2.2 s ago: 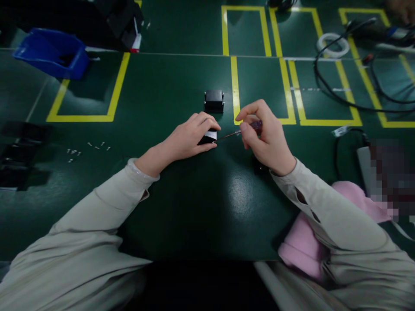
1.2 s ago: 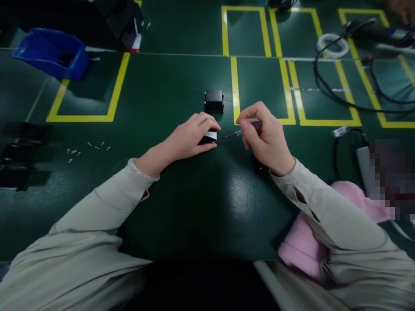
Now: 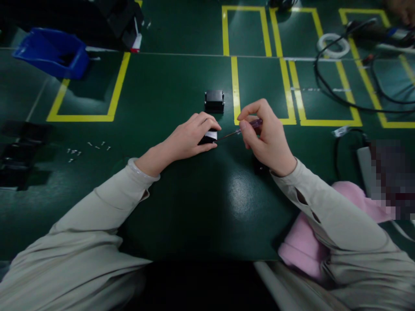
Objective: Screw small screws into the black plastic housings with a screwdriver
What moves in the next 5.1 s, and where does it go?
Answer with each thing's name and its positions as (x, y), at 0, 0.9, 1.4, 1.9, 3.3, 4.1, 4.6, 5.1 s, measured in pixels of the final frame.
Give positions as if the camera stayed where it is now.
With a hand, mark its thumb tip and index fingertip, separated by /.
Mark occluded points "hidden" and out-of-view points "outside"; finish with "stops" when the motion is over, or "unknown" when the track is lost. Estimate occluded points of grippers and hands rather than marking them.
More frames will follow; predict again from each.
purple-handled screwdriver: (243, 130) (242, 131) (243, 130) (243, 131) (243, 130) (242, 128) (244, 133) (235, 136)
left hand: (214, 146)/(219, 130) (214, 145)/(219, 131) (214, 145)/(219, 131) (214, 145)/(219, 130) (214, 145)/(219, 130) (217, 146)/(222, 130) (222, 153)/(227, 131) (221, 153)/(225, 129)
right hand: (239, 122)/(239, 125) (240, 120)/(242, 128) (240, 119)/(242, 124) (239, 120)/(241, 127) (239, 120)/(241, 127) (239, 119)/(241, 122) (236, 123)/(239, 127) (229, 127)/(229, 128)

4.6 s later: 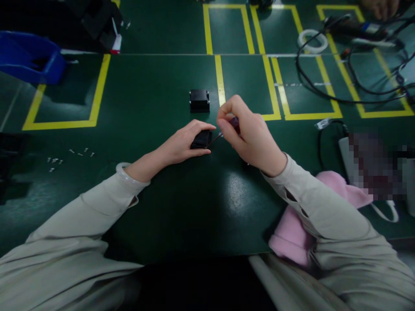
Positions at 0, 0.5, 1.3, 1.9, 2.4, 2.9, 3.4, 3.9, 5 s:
purple-handled screwdriver: (226, 131) (217, 134) (212, 136) (208, 134) (208, 114) (203, 127) stops
left hand: (210, 152)/(214, 130) (210, 152)/(212, 128) (203, 150)/(197, 146) (197, 143)/(194, 142) (188, 146)/(188, 146) (187, 147)/(187, 146) (111, 162)/(108, 161) unknown
right hand: (217, 122)/(220, 125) (210, 126)/(211, 127) (210, 132)/(203, 123) (201, 132)/(204, 132) (205, 124)/(203, 127) (206, 142)/(198, 136) (206, 146)/(198, 136) stops

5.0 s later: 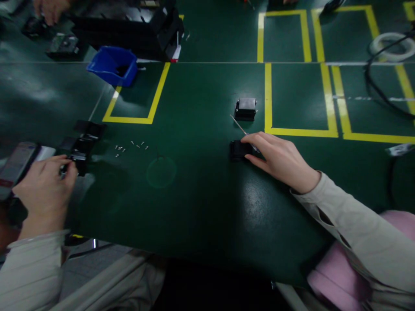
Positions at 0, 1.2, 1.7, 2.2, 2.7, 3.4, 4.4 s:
purple-handled screwdriver: (248, 136) (247, 133) (257, 121) (248, 119) (247, 117) (250, 122) (256, 125)
black plastic housing cover: (240, 149) (240, 147) (250, 134) (259, 127) (259, 126) (265, 124) (245, 144)
left hand: (75, 163)/(68, 157) (83, 165)/(72, 155) (87, 168)/(74, 156) (87, 170)/(73, 156) (88, 168)/(72, 156) (118, 158)/(117, 153) (63, 173)/(55, 168)
right hand: (248, 155)/(242, 143) (248, 155)/(243, 141) (257, 142)/(257, 125) (268, 130)/(262, 120) (269, 128)/(261, 120) (275, 122)/(257, 122) (251, 154)/(249, 135)

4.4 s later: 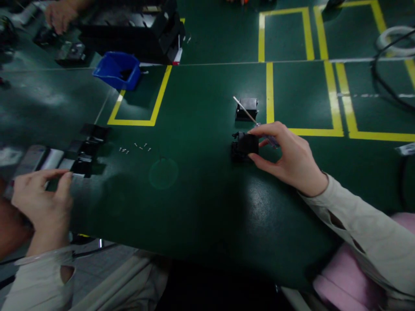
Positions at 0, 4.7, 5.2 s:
purple-handled screwdriver: (258, 125) (312, 88) (289, 104)
black plastic housing cover: (246, 144) (283, 110) (268, 125)
left hand: (70, 174)/(62, 170) (76, 168)/(57, 169) (84, 156)/(64, 161)
right hand: (253, 155)/(250, 135) (281, 134)/(300, 93) (269, 143)/(277, 116)

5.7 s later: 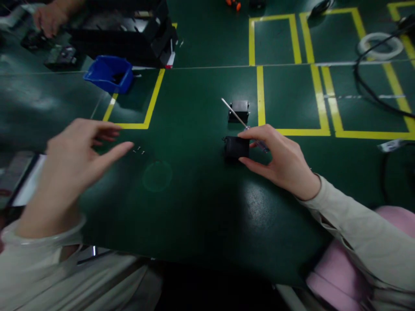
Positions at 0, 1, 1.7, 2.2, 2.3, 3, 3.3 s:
purple-handled screwdriver: (248, 129) (266, 119) (297, 94) (307, 85) (310, 83) (326, 70) (325, 71)
black plastic housing cover: (237, 147) (228, 140) (280, 100) (291, 92) (294, 90) (314, 79) (310, 81)
black plastic housing base: (234, 159) (234, 159) (235, 152) (226, 149) (225, 151) (226, 160) (224, 158)
left hand: (127, 147)/(114, 130) (222, 136)/(228, 138) (234, 160)/(233, 144) (219, 156)/(223, 143) (219, 158)/(222, 145) (225, 168)/(227, 151) (221, 166)/(226, 147)
right hand: (244, 159)/(240, 139) (266, 127)/(258, 127) (286, 114)/(287, 94) (293, 110)/(300, 86) (296, 109)/(303, 85) (319, 97)/(328, 71) (313, 100)/(322, 72)

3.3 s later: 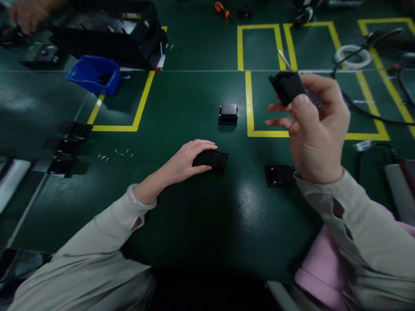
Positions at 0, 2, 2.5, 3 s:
purple-handled screwdriver: (300, 79) (228, 128) (224, 142) (225, 135)
black plastic housing cover: (288, 88) (74, 188) hidden hidden
black plastic housing base: (215, 160) (80, 193) hidden hidden
black plastic housing with screws: (228, 114) (223, 144) (223, 156) (219, 158)
left hand: (212, 168)/(217, 149) (90, 197)/(66, 190) unknown
right hand: (291, 105)/(297, 80) (225, 152)/(220, 140) (227, 166)/(219, 153) (225, 167)/(217, 150)

